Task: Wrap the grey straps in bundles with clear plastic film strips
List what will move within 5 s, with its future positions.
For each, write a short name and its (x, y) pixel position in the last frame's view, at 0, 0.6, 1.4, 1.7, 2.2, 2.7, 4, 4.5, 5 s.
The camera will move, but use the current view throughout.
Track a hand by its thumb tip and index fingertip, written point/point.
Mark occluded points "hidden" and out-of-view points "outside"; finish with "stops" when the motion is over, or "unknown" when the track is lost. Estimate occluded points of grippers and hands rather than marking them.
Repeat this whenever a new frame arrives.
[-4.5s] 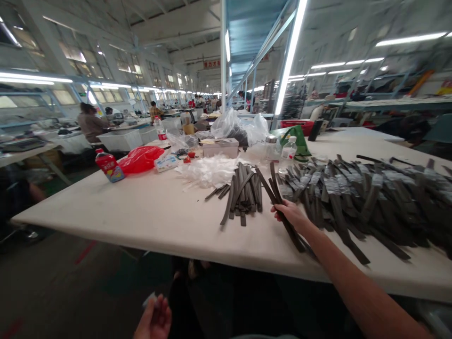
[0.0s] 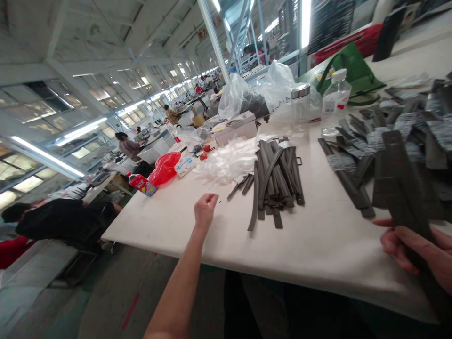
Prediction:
small bunch of grey straps: hidden (419, 223) (322, 235) (322, 241) (371, 221) (354, 232) (339, 282) (336, 290) (333, 286)
clear plastic film strip: hidden (242, 182) (275, 231) (281, 231) (278, 226) (282, 229) (284, 226) (266, 224) (292, 246)
clear plastic film strip: hidden hidden hidden (312, 260) (319, 241) (329, 238) (340, 228) stops
left hand: (216, 196)/(216, 198) (250, 192)/(250, 192) (290, 273)/(287, 259) (307, 266)/(307, 270) (311, 261)/(307, 266) (321, 261)/(320, 269) (292, 231)/(297, 238) (281, 229)/(281, 231) (300, 245)/(300, 244)

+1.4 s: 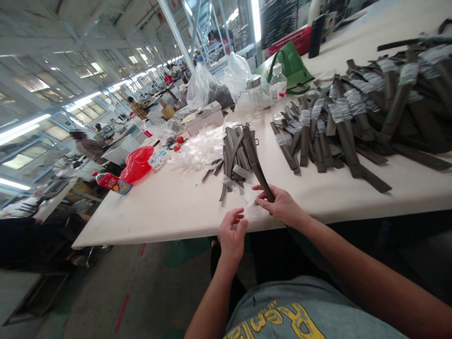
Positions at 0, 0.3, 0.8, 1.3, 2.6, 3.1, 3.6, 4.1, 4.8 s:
small bunch of grey straps: (267, 189) (267, 193) (295, 173) (286, 183) (274, 214) (271, 218) (270, 217) (270, 216) (260, 219)
clear plastic film strip: (237, 193) (241, 193) (239, 190) (241, 191) (240, 186) (228, 188) (246, 198) (258, 210) (251, 214)
clear plastic film strip: hidden (256, 202) (259, 189) (268, 188) (274, 179) stops
left hand: (246, 218)/(246, 212) (257, 211)/(259, 216) (259, 207)/(259, 213) (265, 204)/(267, 212) (245, 188)/(249, 193) (237, 188)/(239, 191) (249, 195)/(252, 197) (250, 202)/(253, 205) (242, 204)/(243, 205)
right hand: (256, 201)/(252, 191) (261, 202)/(254, 192) (283, 178)/(281, 175) (276, 188)/(273, 183) (274, 219)/(274, 232) (274, 226)/(276, 238) (271, 222)/(276, 234) (268, 222)/(273, 232) (262, 223)/(266, 235)

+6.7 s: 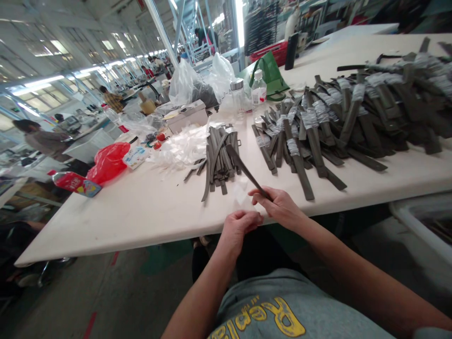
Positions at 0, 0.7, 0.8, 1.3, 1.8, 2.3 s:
small bunch of grey straps: (260, 189) (264, 224) (260, 221) (252, 219) (247, 222) (245, 224)
clear plastic film strip: (244, 200) (238, 188) (238, 189) (231, 193) (230, 206) (235, 214)
left hand: (258, 212)/(258, 217) (237, 195)/(240, 196) (242, 199)/(245, 201) (239, 206)/(243, 203) (224, 201)/(226, 195) (217, 196)/(220, 193)
right hand: (254, 195)/(250, 196) (264, 227)/(265, 239) (260, 225)/(260, 238) (257, 226)/(258, 238) (251, 227)/(253, 238) (248, 226)/(250, 237)

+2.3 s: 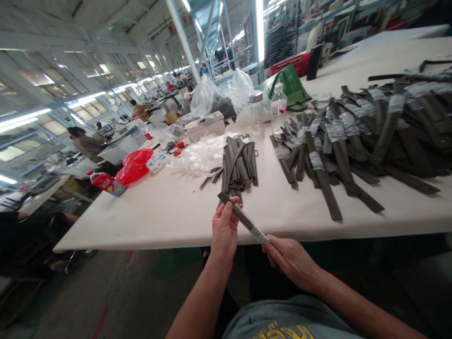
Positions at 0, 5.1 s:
right hand: (264, 241)/(266, 254) (271, 152)/(272, 156)

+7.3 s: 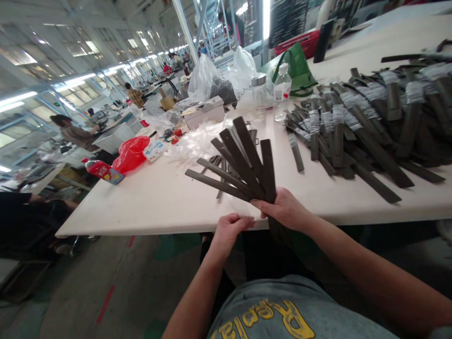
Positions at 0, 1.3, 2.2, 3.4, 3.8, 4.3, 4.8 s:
large bunch of grey straps: (260, 188) (306, 226) (277, 210) (274, 214) (282, 215) (327, 170) (357, 152)
clear plastic film strip: (254, 222) (228, 192) (240, 205) (240, 209) (238, 202) (273, 154) hidden
left hand: (251, 217)/(252, 220) (238, 194)/(239, 195) (234, 199)/(235, 195) (237, 200)/(239, 198) (228, 192)/(230, 190) (233, 196)/(238, 193) (230, 174)/(228, 174)
right hand: (254, 202)/(261, 213) (307, 240)/(318, 252) (269, 222)/(272, 232) (277, 224)/(279, 238) (275, 224)/(277, 235) (308, 178)/(308, 185) (338, 153)/(330, 161)

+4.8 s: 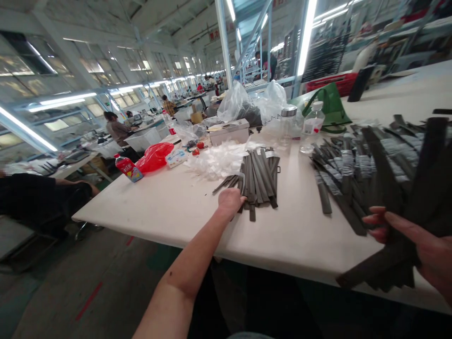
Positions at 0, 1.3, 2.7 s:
large bunch of grey straps: (406, 212) (316, 272) (301, 257)
clear plastic film strip: (239, 181) (242, 206) (270, 241)
left hand: (246, 198)/(244, 198) (251, 215)/(252, 215) (260, 224)/(262, 221)
right hand: (380, 207)/(367, 212) (316, 293)/(327, 318) (289, 268)/(293, 286)

